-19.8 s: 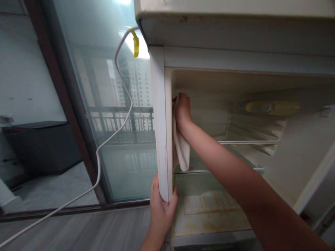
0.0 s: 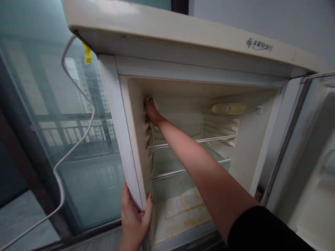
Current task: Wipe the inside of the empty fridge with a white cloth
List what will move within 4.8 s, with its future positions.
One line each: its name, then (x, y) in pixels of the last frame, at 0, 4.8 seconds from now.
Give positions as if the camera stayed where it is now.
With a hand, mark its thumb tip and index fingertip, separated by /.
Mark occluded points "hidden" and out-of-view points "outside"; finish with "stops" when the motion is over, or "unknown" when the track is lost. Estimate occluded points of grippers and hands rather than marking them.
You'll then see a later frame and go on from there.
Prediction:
white cloth: (149, 125) (238, 134)
right hand: (145, 96)/(146, 95) (233, 130)/(229, 124)

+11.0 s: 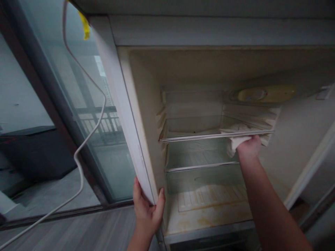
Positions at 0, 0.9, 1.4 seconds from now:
white cloth: (237, 138) (177, 148) (224, 130)
right hand: (248, 122)/(230, 120) (187, 128)/(176, 134) (244, 128)/(225, 116)

